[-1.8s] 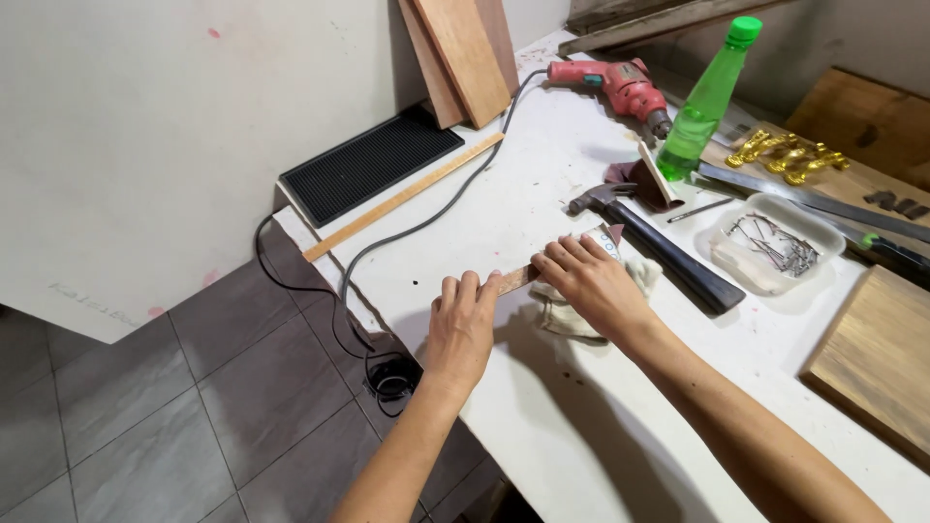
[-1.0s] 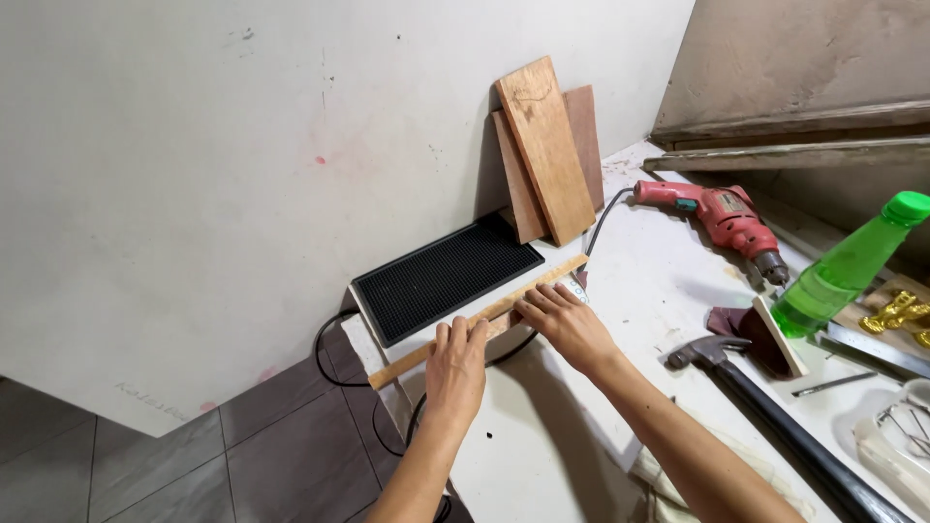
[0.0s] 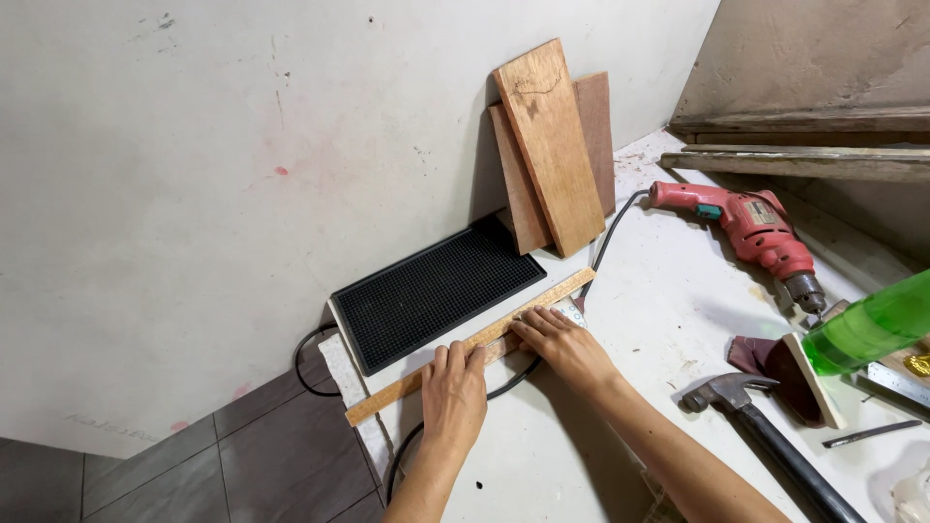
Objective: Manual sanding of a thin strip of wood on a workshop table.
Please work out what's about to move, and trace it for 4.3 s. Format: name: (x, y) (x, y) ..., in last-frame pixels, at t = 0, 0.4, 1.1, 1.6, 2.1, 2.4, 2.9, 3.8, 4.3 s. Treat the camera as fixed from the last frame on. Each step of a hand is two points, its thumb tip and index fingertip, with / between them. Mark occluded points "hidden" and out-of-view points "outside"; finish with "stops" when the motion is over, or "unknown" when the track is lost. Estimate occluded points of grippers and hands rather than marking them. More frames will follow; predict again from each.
folded piece of sandpaper: (568, 311) (572, 314) (623, 407) (833, 427) (880, 415) (875, 412) (863, 429) stops
left hand: (477, 374)/(478, 349) (492, 373)/(488, 347) (658, 415)/(662, 380) (850, 475)/(864, 466) (909, 471)/outside (899, 467)/(925, 463) (873, 478)/(918, 457) (511, 403)/(519, 370) (475, 349)/(478, 331)
right hand: (536, 342)/(515, 314) (550, 346)/(530, 316) (680, 433)/(670, 400) outside/(907, 496) outside outside (914, 499)/(925, 465) (535, 399)/(525, 377) (499, 353)/(486, 329)

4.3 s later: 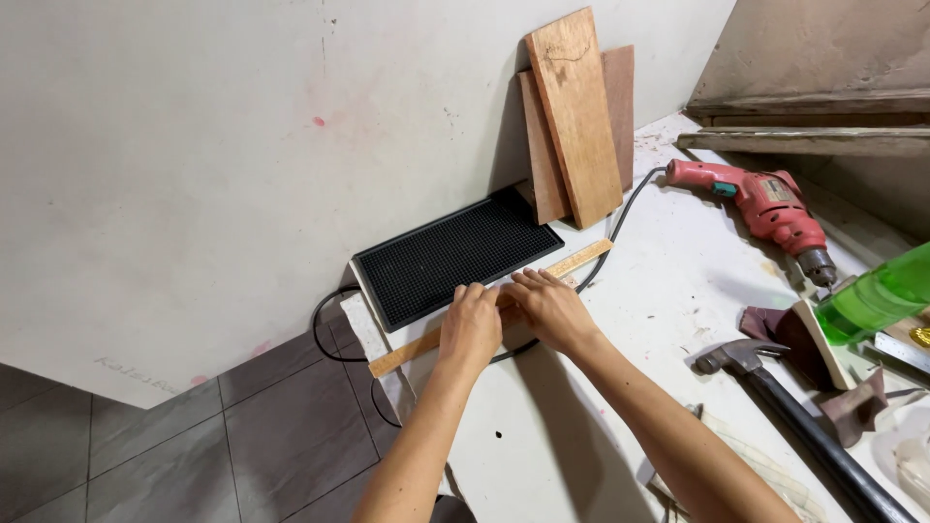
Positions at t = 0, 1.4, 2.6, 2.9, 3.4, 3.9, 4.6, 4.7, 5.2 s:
long thin wood strip: (494, 307) (677, 363) outside outside outside outside outside outside outside
left hand: (493, 306)/(496, 290) (678, 391)/(706, 358) outside outside outside outside outside outside outside
right hand: (515, 310)/(503, 288) (735, 398)/(722, 358) outside outside outside outside outside outside outside

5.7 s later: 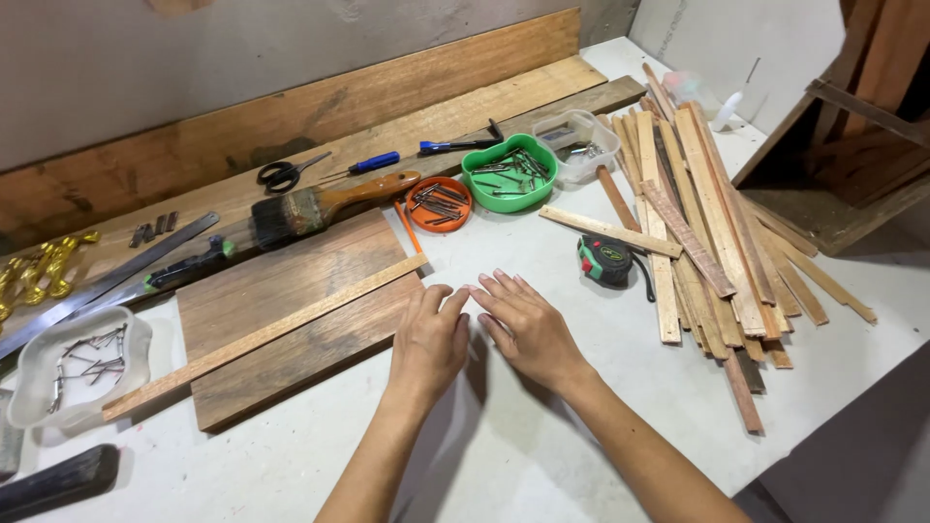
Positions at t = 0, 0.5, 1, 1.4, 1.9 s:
green and black tape measure: (604, 259) (604, 259) (605, 258) (568, 262) (459, 284)
left hand: (462, 317)/(463, 287) (580, 268)/(588, 235) (592, 259)/(600, 230) (553, 268)/(557, 238) (423, 302)/(427, 262)
right hand: (482, 320)/(470, 288) (598, 273)/(597, 231) (605, 273)/(609, 229) (563, 275)/(566, 239) (439, 294)/(442, 266)

